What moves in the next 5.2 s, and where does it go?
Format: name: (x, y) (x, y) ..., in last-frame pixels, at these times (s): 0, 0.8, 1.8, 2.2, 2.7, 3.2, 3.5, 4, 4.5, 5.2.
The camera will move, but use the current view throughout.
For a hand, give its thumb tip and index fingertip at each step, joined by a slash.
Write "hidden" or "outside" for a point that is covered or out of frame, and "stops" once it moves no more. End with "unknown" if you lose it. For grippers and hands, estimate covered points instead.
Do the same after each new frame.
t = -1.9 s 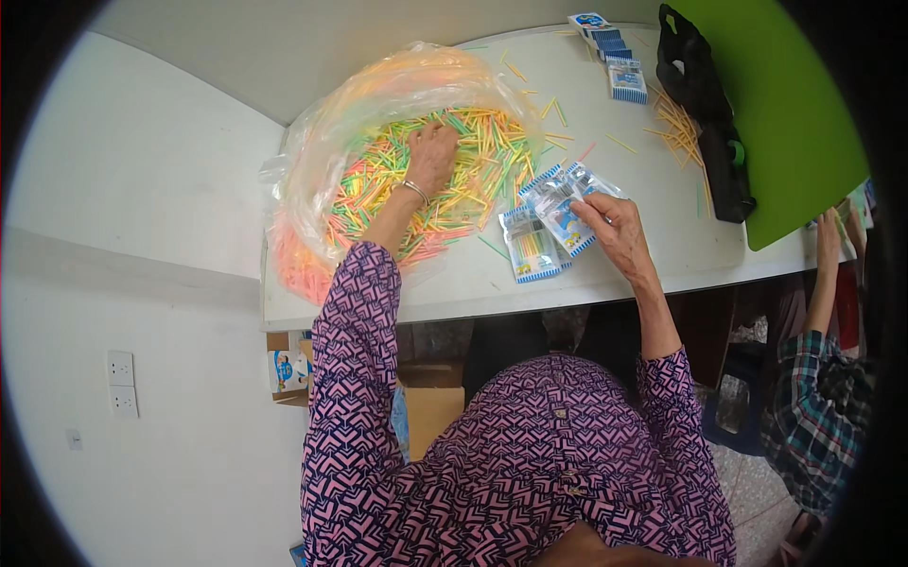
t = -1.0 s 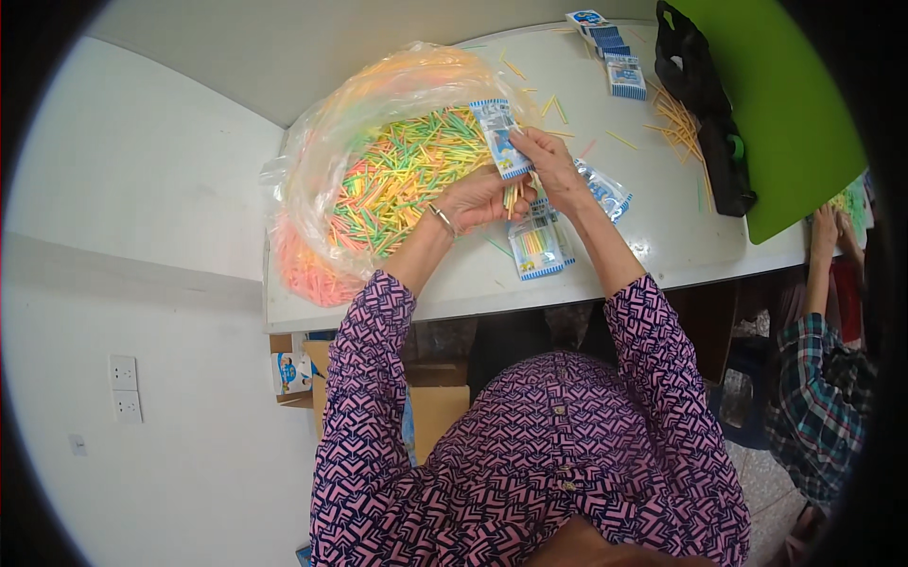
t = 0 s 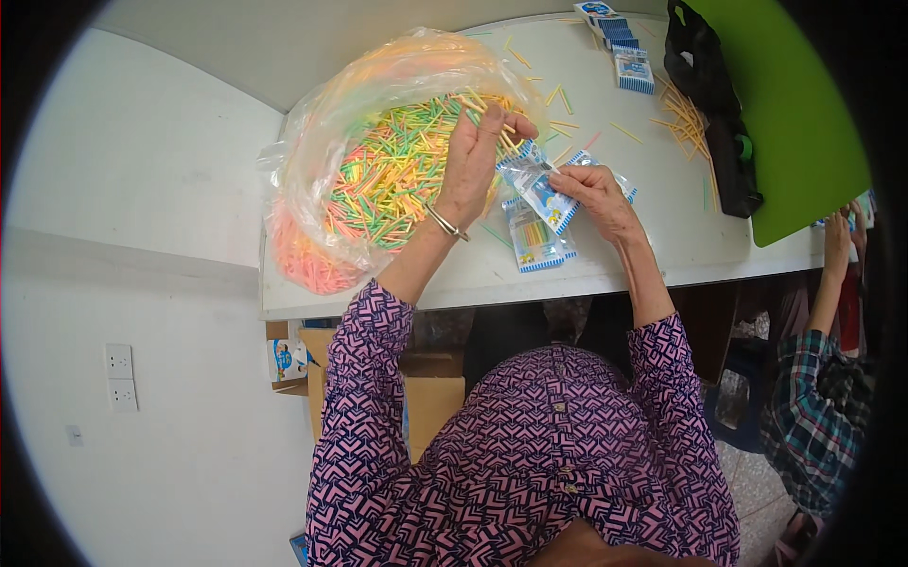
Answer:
blue and clear plastic packet: (539, 187) (541, 192) (570, 175) (539, 190) (540, 193) (540, 199) (545, 206) (533, 209) (532, 220) (537, 230)
bunch of colorful sticks: (494, 125) (521, 154) hidden hidden hidden hidden hidden hidden hidden hidden
bunch of colorful sticks: hidden hidden (471, 151) (502, 117) (514, 132) (536, 161) hidden hidden hidden hidden
left hand: (499, 104)/(520, 120) (519, 149)/(520, 137) (479, 151)/(476, 151) (499, 99)/(500, 95) (516, 122)/(509, 117) (527, 143)/(530, 123) (545, 171)/(547, 154) (544, 199)/(542, 158) (543, 212)/(545, 171) (546, 222)/(548, 191)
right hand: (552, 180)/(542, 185) (555, 185)/(543, 184) (589, 175)/(577, 177) (558, 188)/(555, 199) (563, 191)/(558, 202) (559, 195)/(551, 202) (561, 199)/(548, 196) (549, 212)/(544, 215) (542, 221)/(563, 240) (540, 241)/(548, 247)

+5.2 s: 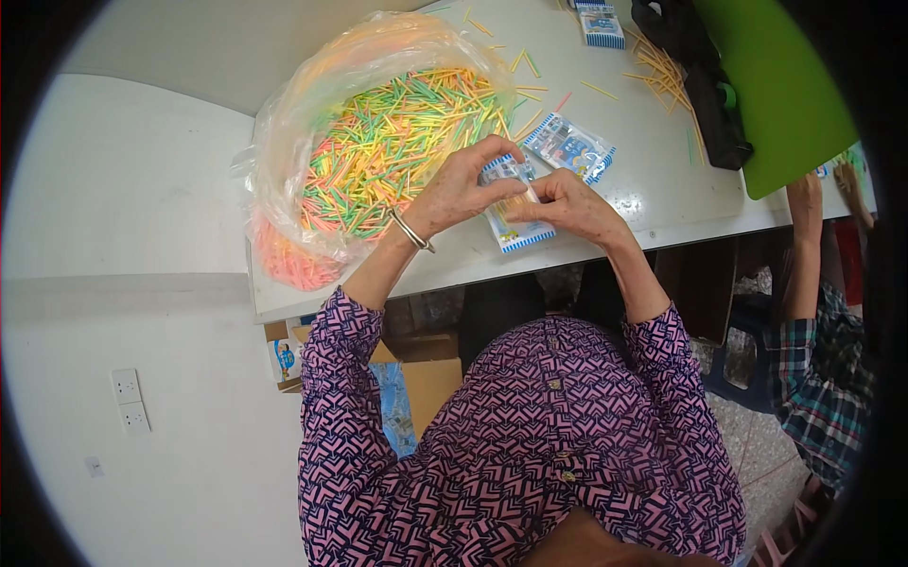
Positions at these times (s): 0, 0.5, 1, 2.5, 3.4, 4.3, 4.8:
blue and clear plastic packet: (516, 201) (488, 214) stops
blue and clear plastic packet: (567, 147) (565, 144) (539, 149) (517, 129) (463, 84) (487, 154) (490, 162)
bunch of colorful sticks: hidden hidden hidden (381, 86) (430, 96) (437, 94) (466, 120)
left hand: (519, 192)/(518, 160) (515, 162)/(502, 131) (519, 160)/(520, 151) (402, 86)/(404, 88) (450, 89)/(451, 82) (442, 67)/(489, 88) (480, 123)/(484, 106)
right hand: (515, 212)/(526, 217) (586, 142)/(592, 131) (550, 165)/(550, 155) (531, 134)/(533, 154) (471, 86)/(455, 80) (513, 156)/(507, 162) (510, 161)/(499, 162)

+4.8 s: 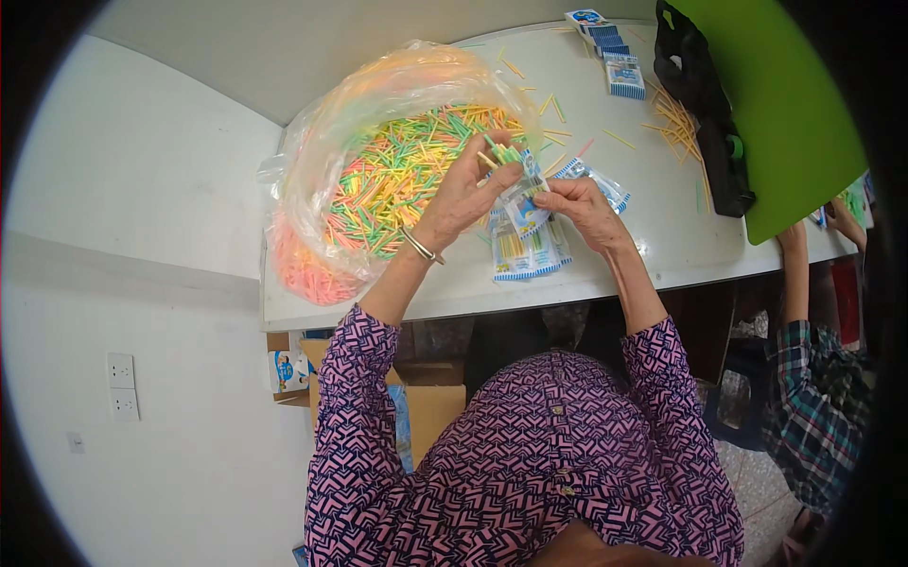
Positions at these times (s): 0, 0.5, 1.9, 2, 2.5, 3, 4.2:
blue and clear plastic packet: (524, 198) (520, 200) (495, 252) stops
blue and clear plastic packet: (594, 186) (594, 186) (549, 212) (547, 212) (545, 206) (556, 205) (457, 121)
left hand: (516, 162)/(518, 147) (523, 184)/(520, 158) (533, 195)/(535, 194) (531, 197)/(530, 196) (454, 171)/(458, 160) (432, 168)/(437, 157) (434, 125)/(438, 121)
right hand: (536, 200)/(525, 199) (531, 209)/(520, 205) (558, 204)/(559, 205) (556, 205)/(556, 207) (559, 202)/(565, 217) (573, 200)/(573, 215) (475, 120)/(467, 116)

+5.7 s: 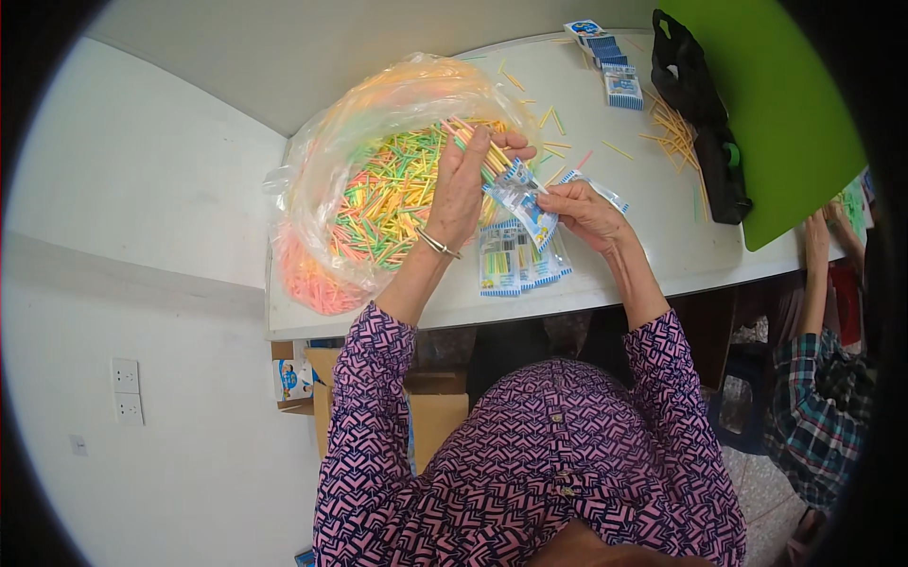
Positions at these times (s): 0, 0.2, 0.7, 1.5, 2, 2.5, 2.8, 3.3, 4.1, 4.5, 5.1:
blue and clear plastic packet: (525, 203) (522, 205) (528, 209) (485, 181) (496, 244) (493, 263) stops
blue and clear plastic packet: (594, 194) (594, 194) (594, 194) (594, 194) (574, 200) (577, 189) (562, 196) (545, 232) (565, 209) (545, 177) (465, 124)
bunch of colorful sticks: (478, 147) (476, 150) (478, 170) hidden hidden hidden hidden hidden hidden hidden hidden
bunch of colorful sticks: hidden hidden hidden hidden hidden hidden hidden hidden hidden (423, 139) (490, 192)
left hand: (484, 125)/(506, 136) (478, 124)/(501, 135) (478, 153)/(497, 154) (479, 161)/(474, 136) (494, 227)/(496, 197) (550, 186)/(543, 167) (540, 187)/(536, 184) (525, 215)/(522, 211) (441, 178)/(443, 162) (424, 153)/(430, 143) (496, 175)/(508, 185)
right hand: (540, 199)/(530, 207) (539, 204)/(529, 212) (542, 208)/(530, 214) (494, 182)/(485, 185) (560, 207)/(568, 192) (589, 196)/(595, 184) (571, 193)/(579, 178) (555, 219)/(560, 219) (582, 206)/(584, 209) (564, 179)/(563, 192) (480, 130)/(474, 137)

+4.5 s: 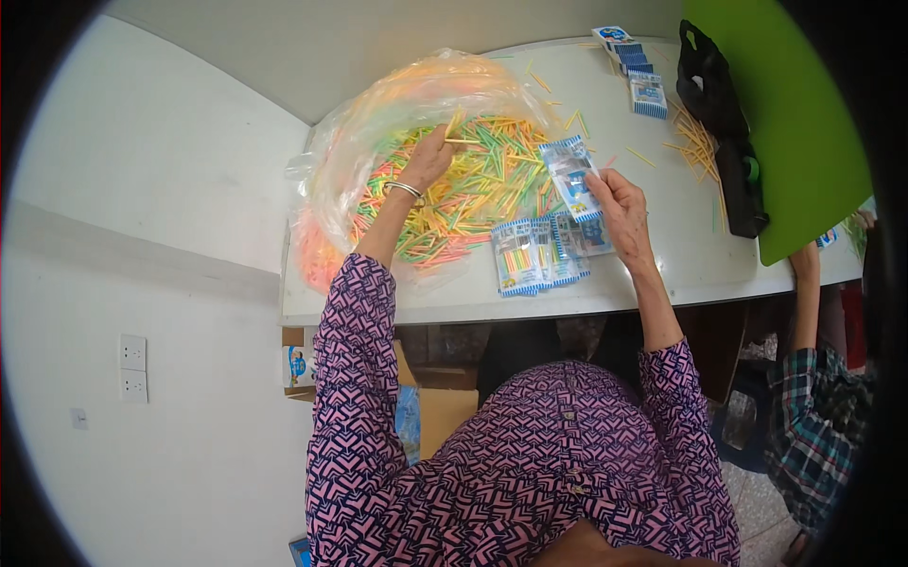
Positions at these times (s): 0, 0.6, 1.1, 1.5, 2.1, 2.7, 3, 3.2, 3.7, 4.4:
blue and clear plastic packet: (573, 177) (498, 119) (521, 116) (500, 131) (554, 177) (553, 196) (555, 199) (551, 197) (536, 190) (519, 243)
bunch of colorful sticks: (453, 132) (517, 188) (522, 185) (529, 193) (468, 127) (509, 141) (519, 149) (524, 149) hidden hidden
left hand: (453, 146)/(460, 137) (524, 173)/(535, 183) (530, 170)/(544, 185) (538, 170)/(553, 182) (475, 109)/(490, 119) (519, 131)/(548, 154) (535, 145)/(560, 163) (534, 142)/(553, 151) (537, 172)/(540, 153) (534, 228)/(535, 202)
right hand: (590, 181)/(589, 194) (511, 127)/(505, 133) (529, 118)/(520, 127) (513, 131)/(516, 143) (565, 174)/(562, 183) (564, 193)/(555, 194) (564, 195)/(554, 194) (562, 192)/(554, 190) (553, 191)/(542, 188) (590, 231)/(600, 219)

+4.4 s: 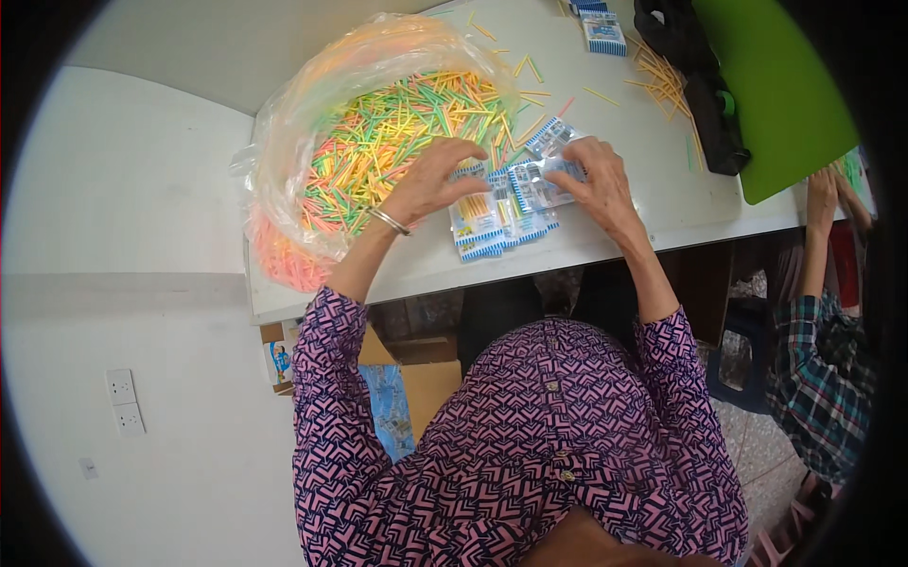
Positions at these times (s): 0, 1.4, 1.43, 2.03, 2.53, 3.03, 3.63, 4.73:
blue and clear plastic packet: (543, 184) (516, 164) (515, 163) (514, 169) (534, 166) (495, 117) (498, 117) (387, 93)
bunch of colorful sticks: hidden hidden hidden hidden hidden (378, 110) (403, 111) (438, 137)
left hand: (488, 186)/(486, 157) (402, 149)/(393, 141) (386, 152)/(376, 144) (374, 146)/(370, 140) (369, 147)/(365, 143) (383, 112)/(394, 119) (409, 109)/(418, 112) (439, 116)/(454, 112)
right hand: (550, 181)/(560, 166) (533, 153)/(539, 159) (535, 151)/(541, 158) (534, 156)/(543, 168) (550, 154)/(555, 164) (511, 106)/(515, 124) (518, 109)/(516, 123) (406, 85)/(406, 93)

